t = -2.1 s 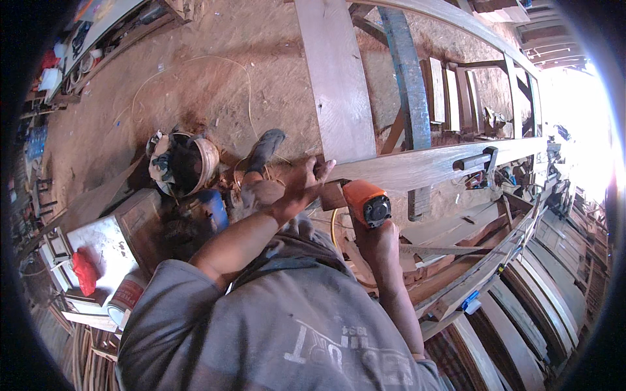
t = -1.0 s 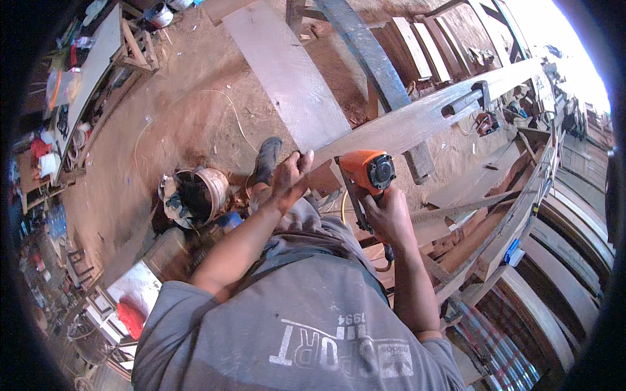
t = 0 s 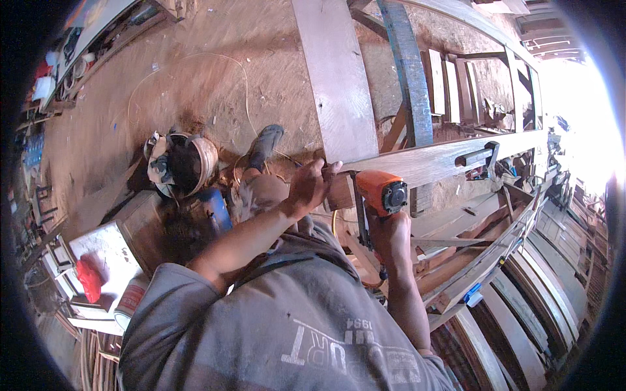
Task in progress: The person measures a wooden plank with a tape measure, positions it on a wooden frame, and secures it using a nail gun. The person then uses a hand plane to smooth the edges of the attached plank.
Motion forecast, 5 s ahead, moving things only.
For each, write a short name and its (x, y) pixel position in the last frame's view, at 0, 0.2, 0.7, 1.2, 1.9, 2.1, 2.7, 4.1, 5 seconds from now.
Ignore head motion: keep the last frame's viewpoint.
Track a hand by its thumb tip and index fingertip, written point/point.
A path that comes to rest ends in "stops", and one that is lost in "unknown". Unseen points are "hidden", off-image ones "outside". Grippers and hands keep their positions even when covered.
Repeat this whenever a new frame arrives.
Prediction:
orange pneumatic nail gun: (379, 195) (376, 196) (376, 199) (374, 203) (368, 208) (381, 213) (382, 218) (413, 200) (403, 28)
left hand: (338, 164)/(326, 169) (339, 164)/(325, 169) (341, 163)/(326, 168) (340, 164)/(326, 164) (337, 163)/(323, 166) (338, 161)/(323, 165) (329, 174)/(308, 160) (293, 25)/(272, 26) outside
right hand: (370, 203)/(374, 211) (368, 204)/(373, 211) (369, 210)/(372, 208) (368, 213)/(372, 215) (360, 220)/(366, 220) (370, 224)/(374, 224) (375, 228)/(376, 230) (410, 207)/(414, 212) (401, 36)/(409, 50)

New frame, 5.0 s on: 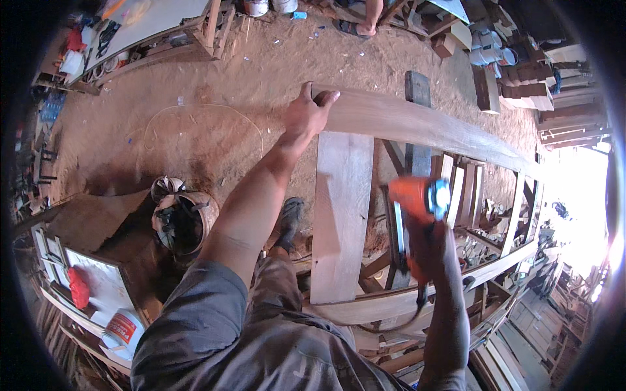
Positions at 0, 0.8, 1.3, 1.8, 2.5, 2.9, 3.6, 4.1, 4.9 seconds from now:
orange pneumatic nail gun: (416, 210) (376, 135) (378, 135) (377, 131) (377, 127) (382, 125) (378, 119) (384, 132) (384, 129)
left hand: (338, 94)/(309, 85) (340, 114)/(321, 91) (333, 90)/(320, 92) (333, 90)/(319, 91) (337, 100)/(322, 91) (339, 94)/(325, 92) stops
right hand: (409, 224)/(412, 232) (365, 138)/(376, 133) (369, 139)/(379, 131) (368, 134)/(376, 130) (366, 129)/(379, 130) (372, 130)/(382, 132) (368, 119)/(376, 118) (374, 133)/(386, 129) (375, 130)/(385, 132)

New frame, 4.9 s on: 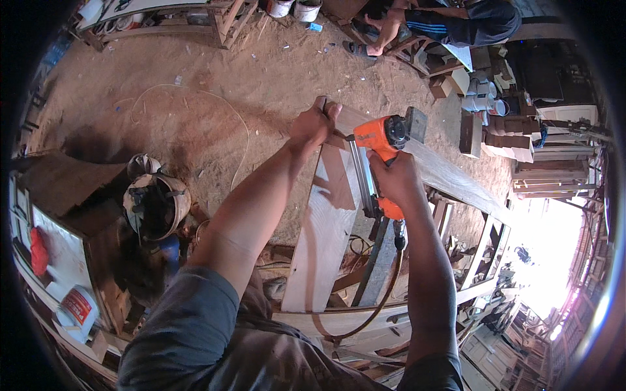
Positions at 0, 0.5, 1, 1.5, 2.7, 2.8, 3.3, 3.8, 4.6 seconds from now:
orange pneumatic nail gun: (379, 153) (379, 149) (378, 147) (377, 141) (385, 162) (387, 162) (388, 159) stops
right hand: (372, 153)/(379, 156) (369, 151)/(377, 153) (371, 147)/(376, 148) (368, 141)/(375, 145) (376, 161)/(383, 160) (379, 162)/(384, 159) (380, 158)/(384, 162) stops

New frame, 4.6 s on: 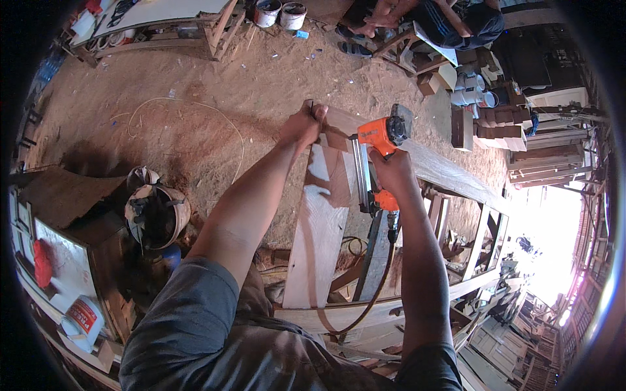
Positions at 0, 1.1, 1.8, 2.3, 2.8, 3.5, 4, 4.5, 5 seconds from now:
orange pneumatic nail gun: (379, 152) (374, 150) (374, 147) (377, 146) (373, 149) (379, 228) (395, 376) outside outside
left hand: (325, 108)/(313, 106) (324, 106)/(312, 104) (325, 107)/(310, 103) (326, 108)/(313, 104) (327, 108)/(311, 104) (316, 106)/(298, 92) (333, 287)/(326, 283) (339, 331)/(359, 313) (338, 329)/(357, 312)
right hand: (370, 151)/(375, 154) (364, 147)/(369, 155) (365, 147)/(373, 158) (369, 144)/(374, 148) (365, 147)/(370, 152) (378, 231)/(375, 235) (398, 375)/(394, 375) outside outside

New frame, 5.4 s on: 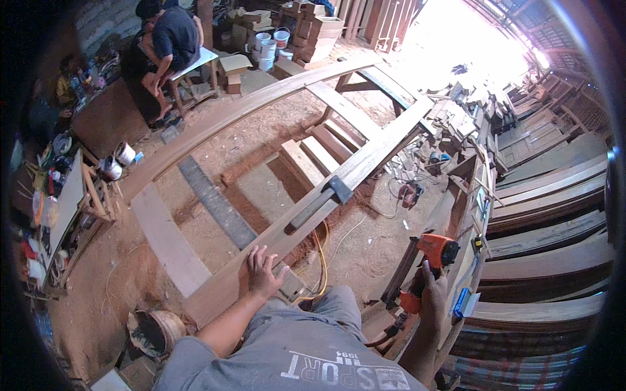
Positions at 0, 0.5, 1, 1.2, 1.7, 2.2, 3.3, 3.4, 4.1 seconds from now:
orange pneumatic nail gun: (426, 262) (436, 202) (453, 153) (449, 135) (405, 138) (398, 138) (392, 131) stops
left hand: (287, 269)/(275, 257) (372, 201)/(356, 204) (376, 169)/(361, 156) (378, 170)/(364, 156) (368, 146)/(357, 145) (364, 142)/(356, 151) (365, 137)/(357, 149) stops
right hand: (426, 262)/(424, 264) (435, 199)/(434, 206) (452, 154)/(453, 159) (448, 141)/(450, 144) (410, 143)/(408, 140) (404, 143)/(403, 142) (395, 135)/(393, 135) stops

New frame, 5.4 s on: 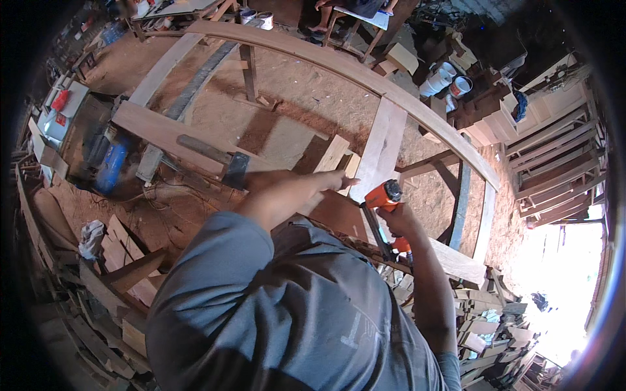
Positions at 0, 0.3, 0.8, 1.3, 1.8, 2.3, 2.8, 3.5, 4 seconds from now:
orange pneumatic nail gun: (383, 209) (380, 218) (380, 222) (377, 223) (377, 224) (373, 230) (386, 230) stops
left hand: (361, 184)/(343, 189) (360, 200)/(343, 200) stops
right hand: (380, 209)/(383, 209) (374, 222)/(379, 222) (373, 225)/(377, 228) (370, 225)/(374, 232) (369, 226)/(372, 227) (367, 236)/(370, 233) (377, 231)/(378, 237) (373, 226)/(378, 228) (373, 229)/(374, 232)

